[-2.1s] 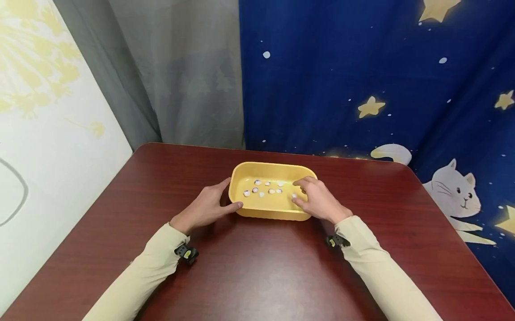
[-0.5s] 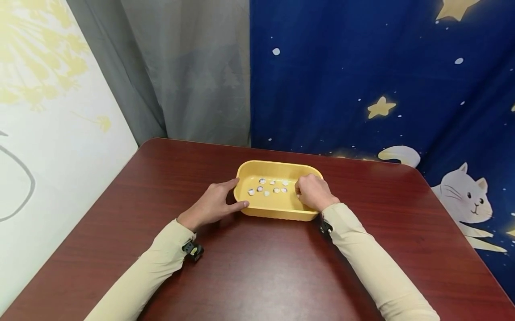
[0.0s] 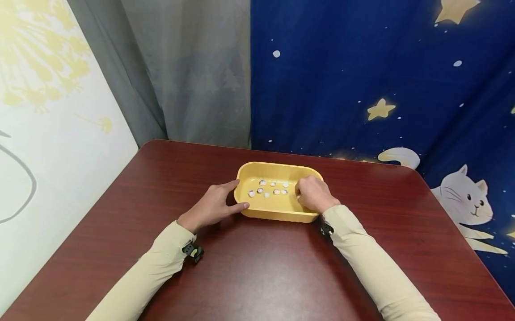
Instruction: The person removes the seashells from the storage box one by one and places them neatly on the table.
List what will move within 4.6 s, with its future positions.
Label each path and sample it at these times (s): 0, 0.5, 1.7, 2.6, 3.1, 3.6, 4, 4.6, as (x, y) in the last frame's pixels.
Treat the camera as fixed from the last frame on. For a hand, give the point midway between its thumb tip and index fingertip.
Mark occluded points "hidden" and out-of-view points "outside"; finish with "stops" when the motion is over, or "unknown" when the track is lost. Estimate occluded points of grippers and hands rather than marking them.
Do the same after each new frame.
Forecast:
small purple and white seashell: hidden (295, 197) (267, 215) (249, 236) stops
right hand: (297, 198) (292, 198) (261, 217) (246, 238) (244, 239) (241, 237) (242, 233) (261, 203)

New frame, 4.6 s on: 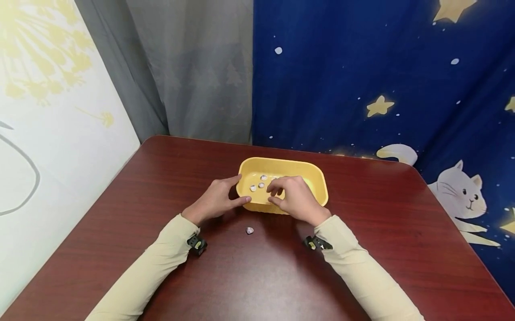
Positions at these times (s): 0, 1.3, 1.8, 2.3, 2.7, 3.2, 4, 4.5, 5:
small cream seashell: hidden hidden hidden (277, 190) (276, 190) (276, 192) (275, 194) (273, 199) (272, 206)
right hand: (263, 197) (272, 189) (274, 191) (272, 191) (271, 192) (270, 194) (268, 198) (267, 202) (265, 208)

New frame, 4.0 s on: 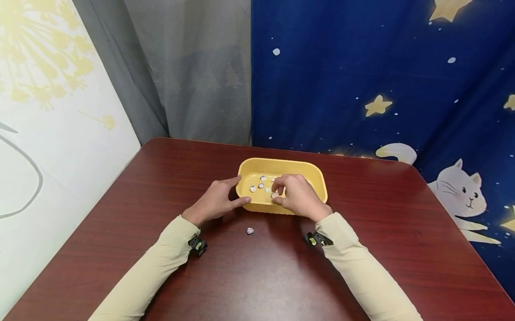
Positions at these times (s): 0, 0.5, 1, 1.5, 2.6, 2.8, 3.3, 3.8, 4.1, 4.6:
small cream seashell: (274, 194) (272, 199) (271, 206) (266, 217) (262, 228) stops
right hand: (268, 198) (266, 202) (265, 208) (260, 221) (258, 230) (256, 230) (255, 230) (253, 228) (261, 209) (276, 195)

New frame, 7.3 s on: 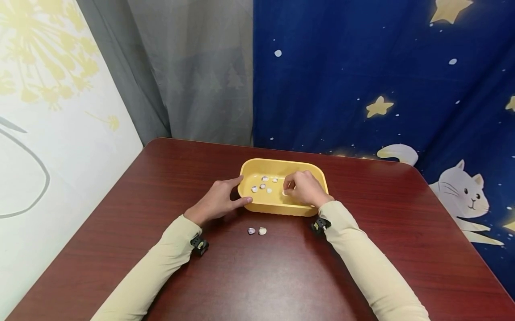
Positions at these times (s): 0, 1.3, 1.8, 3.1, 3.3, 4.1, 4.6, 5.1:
small white seashell: (285, 193) (277, 210) (276, 219) (273, 231) stops
right hand: (280, 192) (271, 209) (271, 218) (268, 232) (269, 232) (268, 232) (269, 228) (266, 222)

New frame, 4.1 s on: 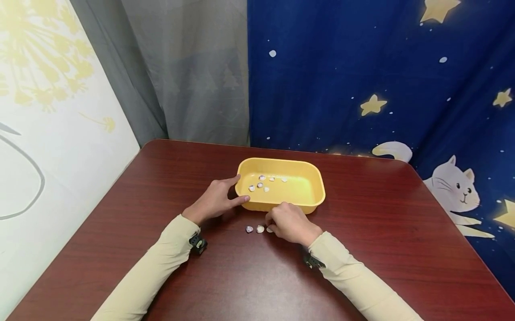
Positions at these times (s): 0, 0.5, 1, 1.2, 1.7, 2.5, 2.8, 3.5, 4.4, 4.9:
right hand: (265, 229) (266, 225) (263, 220) (260, 213) (264, 193) (260, 188) (258, 186) stops

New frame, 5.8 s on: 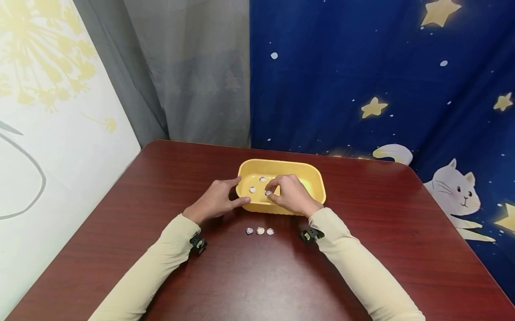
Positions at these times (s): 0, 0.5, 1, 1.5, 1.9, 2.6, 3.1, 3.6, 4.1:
small white seashell with purple edge: (268, 193) (272, 200) (280, 215) (282, 226) (282, 230) stops
right hand: (262, 194) (265, 202) (273, 217) (276, 227) (278, 233) (275, 233) (273, 222) (266, 194) (265, 192)

